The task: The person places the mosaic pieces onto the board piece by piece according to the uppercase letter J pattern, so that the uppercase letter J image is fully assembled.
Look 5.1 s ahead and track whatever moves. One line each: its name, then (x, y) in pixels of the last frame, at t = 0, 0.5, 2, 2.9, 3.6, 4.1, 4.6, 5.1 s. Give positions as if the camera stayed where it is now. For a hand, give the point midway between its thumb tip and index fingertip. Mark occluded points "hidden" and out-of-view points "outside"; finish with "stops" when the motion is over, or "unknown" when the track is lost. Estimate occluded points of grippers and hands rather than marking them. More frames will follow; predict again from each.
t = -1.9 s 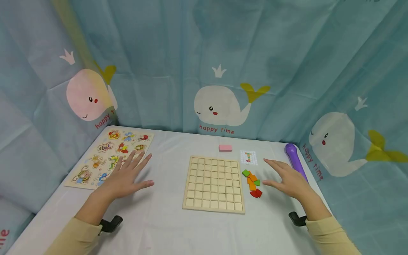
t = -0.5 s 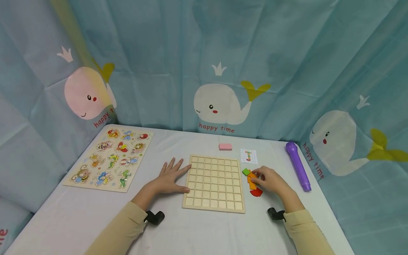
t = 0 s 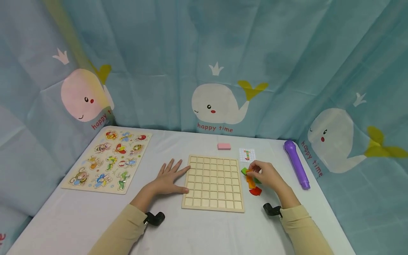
orange square tile: (250, 172) (233, 166) (207, 166) stops
orange square tile: (252, 185) (252, 185) (252, 185) (252, 185) (252, 185) (251, 185) (250, 176) (237, 167)
right hand: (245, 174) (229, 166) (203, 165) (232, 167) (246, 184) (249, 186) (246, 177) (234, 168)

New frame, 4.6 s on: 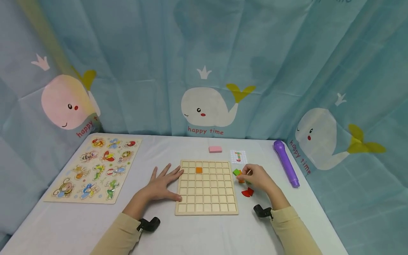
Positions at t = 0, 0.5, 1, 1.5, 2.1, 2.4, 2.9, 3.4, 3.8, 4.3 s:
orange square tile: (241, 178) (228, 169) (218, 168) (212, 170) stops
right hand: (237, 179) (225, 170) (214, 168) (208, 169) (208, 170) (212, 168) (225, 168) (232, 172) (233, 175) (228, 170)

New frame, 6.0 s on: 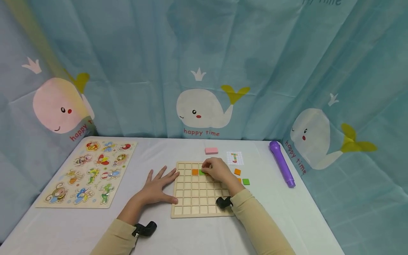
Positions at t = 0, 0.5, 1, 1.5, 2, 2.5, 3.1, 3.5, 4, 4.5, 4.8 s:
orange square tile: (238, 171) hidden hidden hidden (238, 172) (234, 170) (220, 170) (213, 174) (204, 177) stops
right hand: (197, 171) (210, 168) (221, 169) (232, 172) (234, 173) (230, 172) (217, 171) (207, 174) (200, 176) stops

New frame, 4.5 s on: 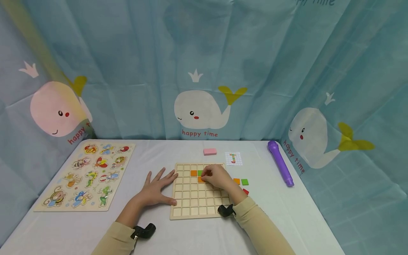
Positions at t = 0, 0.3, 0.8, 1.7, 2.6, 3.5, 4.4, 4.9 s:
green square tile: (245, 182) (245, 182) (245, 182) (245, 182) (245, 180) (226, 176) (204, 182) (202, 187)
right hand: (197, 179) (199, 178) (211, 175) (236, 175) (243, 182) (223, 176) (201, 182) (197, 186)

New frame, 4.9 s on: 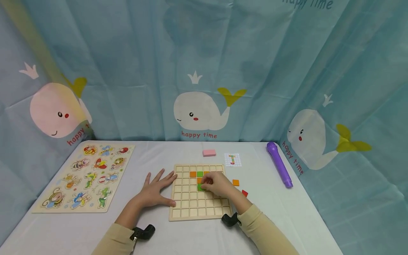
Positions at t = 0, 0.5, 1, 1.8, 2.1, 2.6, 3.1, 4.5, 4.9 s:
orange square tile: (236, 183) (236, 183) (236, 183) (236, 182) (237, 182) (228, 179) (215, 184) (201, 195) (201, 195)
right hand: (197, 187) (197, 188) (214, 181) (232, 185) (233, 185) (224, 181) (211, 184) (198, 195) (205, 191)

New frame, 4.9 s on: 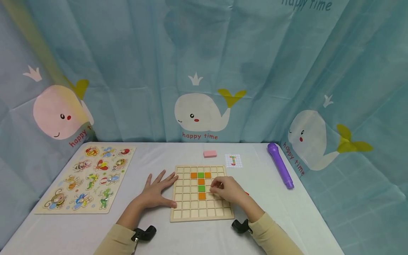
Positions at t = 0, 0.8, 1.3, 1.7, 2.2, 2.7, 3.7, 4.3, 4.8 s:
red quarter-circle tile: (246, 195) (246, 195) (246, 195) (245, 194) (246, 191) (242, 188) (217, 195) (204, 202) (202, 204)
right hand: (206, 192) (228, 187) (240, 192) (243, 198) (244, 195) (239, 192) (213, 196) (201, 201) (199, 203)

